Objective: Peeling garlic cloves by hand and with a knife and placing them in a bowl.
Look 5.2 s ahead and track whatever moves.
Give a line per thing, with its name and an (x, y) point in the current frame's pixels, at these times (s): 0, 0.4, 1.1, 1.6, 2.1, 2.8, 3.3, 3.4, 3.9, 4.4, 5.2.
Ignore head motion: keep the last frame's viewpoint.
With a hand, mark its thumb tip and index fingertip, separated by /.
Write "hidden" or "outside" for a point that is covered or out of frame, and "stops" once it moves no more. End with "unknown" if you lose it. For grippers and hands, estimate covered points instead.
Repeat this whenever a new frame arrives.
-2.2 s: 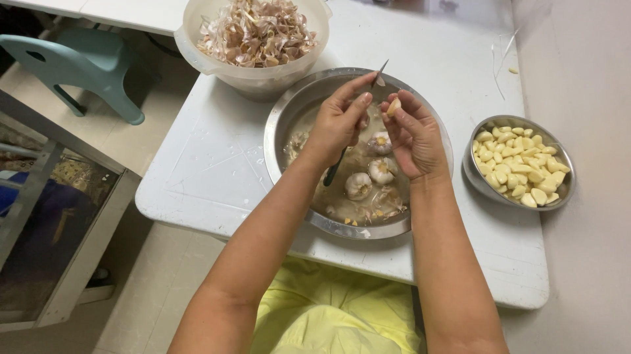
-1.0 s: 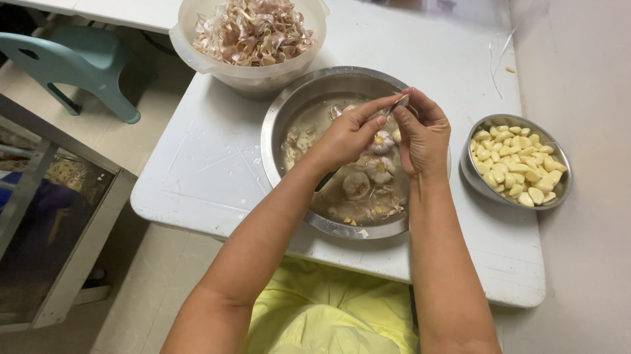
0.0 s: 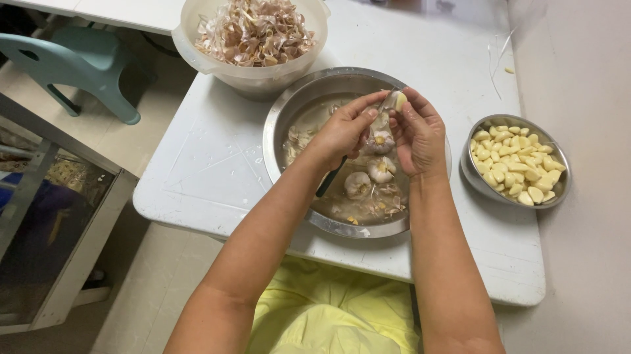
small knife with dark green handle: (357, 141) (359, 139) (356, 142) (302, 79) (297, 61) (290, 36) (337, 120) (338, 116) (347, 123) (345, 119) (361, 132)
garlic clove: (398, 100) (398, 102) (412, 97) (497, 98) hidden hidden hidden hidden hidden hidden hidden
partial garlic bulb: (383, 170) (383, 170) (383, 170) (383, 170) (383, 170) (365, 152) (372, 110) (375, 109) (369, 112) (361, 102) (333, 114)
garlic clove: hidden hidden hidden hidden hidden hidden hidden hidden hidden (376, 112) (398, 103)
left hand: (374, 109)/(384, 92) (380, 110)/(391, 91) (376, 108)/(386, 89) (309, 21)/outside outside/(258, 4) (315, 25)/(303, 11) (370, 86)/(366, 102) (360, 83)/(364, 99) (378, 119)/(370, 106) (365, 105)/(370, 106) (383, 119)/(393, 97)
right hand: (404, 103)/(405, 91) (401, 102)/(404, 89) (419, 97)/(412, 89) (496, 98)/(506, 91) (481, 139)/(486, 125) (366, 165)/(364, 148) (383, 108)/(380, 93) (385, 109)/(382, 93) (377, 108)/(379, 100) (380, 114)/(378, 101) (399, 104)/(401, 95)

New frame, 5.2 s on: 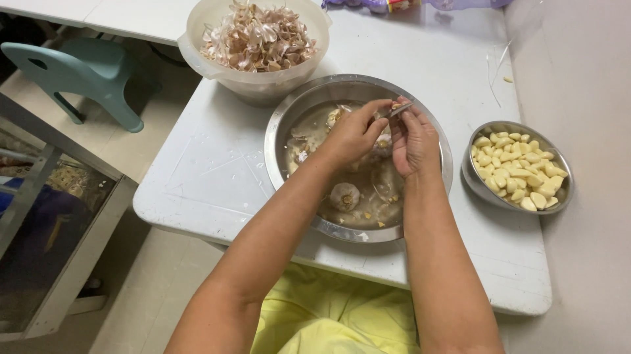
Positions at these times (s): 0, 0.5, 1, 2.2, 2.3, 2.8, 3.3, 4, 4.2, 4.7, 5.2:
left hand: (384, 122)/(394, 101) (390, 121)/(397, 106) (384, 108)/(387, 103) (388, 113)/(396, 93) (388, 114)/(397, 93) (387, 114)/(400, 95) (385, 112)/(398, 94) (383, 111)/(393, 92) (385, 111)/(392, 87) (381, 112)/(394, 93) (384, 114)/(394, 95)
right hand: (400, 109)/(403, 100) (398, 107)/(399, 102) (401, 101)/(399, 98) (402, 107)/(409, 92) (401, 107)/(410, 93) (399, 107)/(412, 94) (403, 102)/(410, 92) (411, 99)/(409, 90) (400, 101)/(402, 91) (406, 100)/(408, 90) (406, 99)/(406, 93)

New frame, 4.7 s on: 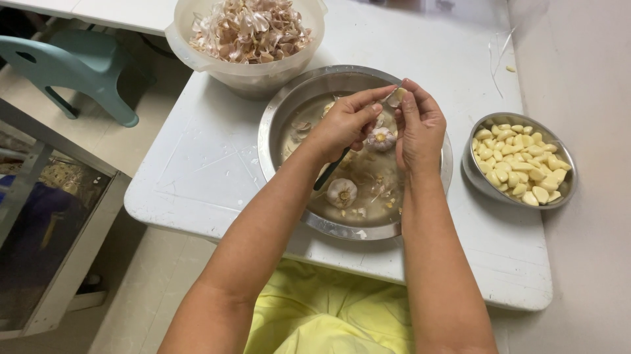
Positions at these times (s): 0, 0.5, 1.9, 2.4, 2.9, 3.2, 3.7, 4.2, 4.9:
small knife with dark green handle: (359, 135) (359, 135) (334, 114) (244, 51) (330, 114) (349, 120) (340, 125) (352, 133) (360, 131)
garlic clove: hidden hidden hidden hidden (370, 110) (379, 104) (374, 102) (388, 97) (393, 97)
left hand: (379, 105)/(392, 85) (381, 107)/(392, 87) (338, 72)/(334, 39) (240, 13)/outside (378, 106)/(368, 103) (382, 98)/(373, 102) (355, 94)/(363, 98) (383, 109)/(388, 86) (384, 105)/(391, 88)
right hand: (405, 92)/(407, 82) (404, 92)/(405, 85) (494, 111)/(488, 104) (353, 153)/(343, 139) (363, 112)/(370, 99) (371, 104)/(377, 95) (375, 104)/(381, 93) (394, 97)/(397, 91) (397, 96)/(397, 87)

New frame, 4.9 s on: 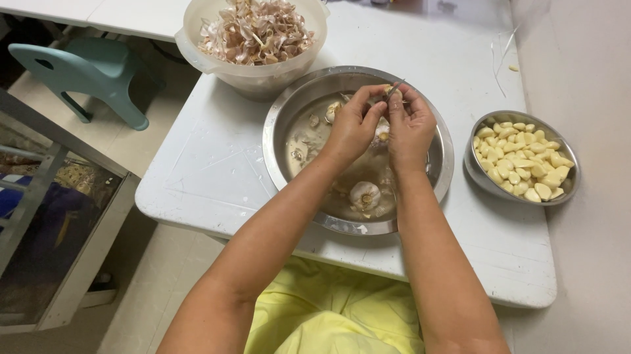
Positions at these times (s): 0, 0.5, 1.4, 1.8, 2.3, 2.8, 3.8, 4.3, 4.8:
small knife with dark green handle: (361, 128) (360, 128) (355, 126) (334, 129) (347, 122) stops
garlic clove: (392, 94) (389, 95) (387, 107) (393, 101) (377, 101) (384, 105) (373, 103) (384, 100) hidden
left hand: (384, 101)/(391, 85) (377, 94)/(381, 90) (372, 93)/(376, 89) (347, 96)/(340, 56) (382, 107)/(374, 97) (371, 97)/(373, 91) (365, 101)/(370, 105) (363, 93)/(371, 99) (358, 90)/(364, 96)
right hand: (396, 93)/(397, 85) (394, 94)/(393, 84) (393, 100)/(392, 92) (400, 97)/(401, 88) (385, 100)/(385, 92) (389, 101)/(385, 92) (374, 102)/(377, 91) (391, 96)/(386, 88) (502, 112)/(489, 96)

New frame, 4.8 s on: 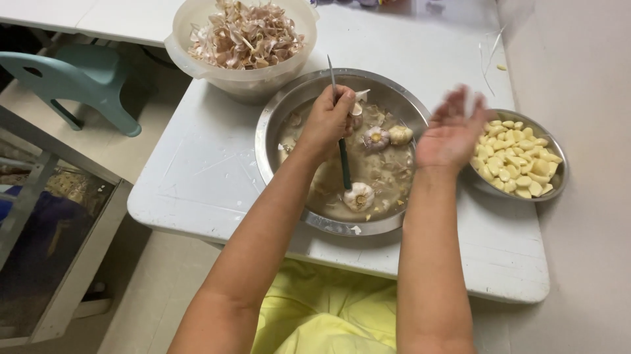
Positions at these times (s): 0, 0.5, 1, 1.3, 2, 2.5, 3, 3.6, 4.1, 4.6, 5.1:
small knife with dark green handle: (339, 123) (341, 131) (352, 130) (352, 131) (347, 136) (350, 135) (351, 135) (342, 135) (323, 124) (242, 65) (259, 42)
garlic clove: (356, 108) (380, 96) (392, 92) (392, 93) (389, 95) (389, 95) (391, 97) (394, 95) (496, 104) hidden hidden
piece of papery garlic skin: hidden hidden hidden hidden hidden hidden hidden (377, 77) (330, 51) hidden hidden
left hand: (349, 93)/(355, 98) (349, 81)/(372, 88) (376, 113)/(393, 88) (379, 111)/(395, 89) (364, 100)/(376, 78) (370, 106)/(382, 88) (372, 107)/(382, 92) (360, 94)/(367, 76) (323, 76)/(319, 54) (235, 54)/(246, 61) outside/(267, 0)
right hand: (491, 111)/(477, 96) (386, 95)/(386, 85) (398, 92)/(395, 82) (397, 92)/(395, 83) (396, 94)/(395, 85) (393, 93)/(396, 87) (393, 95)/(396, 85) (396, 102)/(402, 81) (489, 115)/(499, 98) (354, 108)/(348, 93) (331, 145)/(329, 140)

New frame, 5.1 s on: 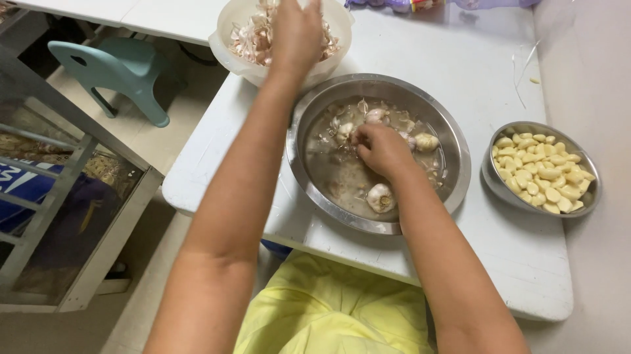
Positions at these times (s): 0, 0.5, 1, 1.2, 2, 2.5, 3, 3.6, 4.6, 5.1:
small knife with dark green handle: (299, 44) (362, 132) (372, 133) (373, 138) (371, 137) (367, 128) (370, 125) (374, 135) (381, 135) (381, 140)
garlic clove: hidden (389, 117) (403, 101) (414, 99) (402, 100) (396, 105) (397, 104) (415, 100) (417, 99) (410, 99)
left hand: (320, 3)/(309, 5) (388, 104)/(377, 109) (390, 103)/(398, 98) (398, 103)/(407, 97) (405, 104)/(405, 91) (390, 99)/(393, 101) (398, 108)/(392, 106) (396, 102)/(402, 89) (408, 114)/(418, 93) (404, 108)/(406, 96)
right hand: (359, 148)/(357, 143) (385, 121)/(385, 112) (411, 103)/(410, 97) (418, 100)/(419, 95) (406, 103)/(408, 90) (394, 102)/(397, 92) (399, 103)/(401, 88) (426, 97)/(424, 90) (430, 93)/(422, 94) (418, 94)/(414, 94)

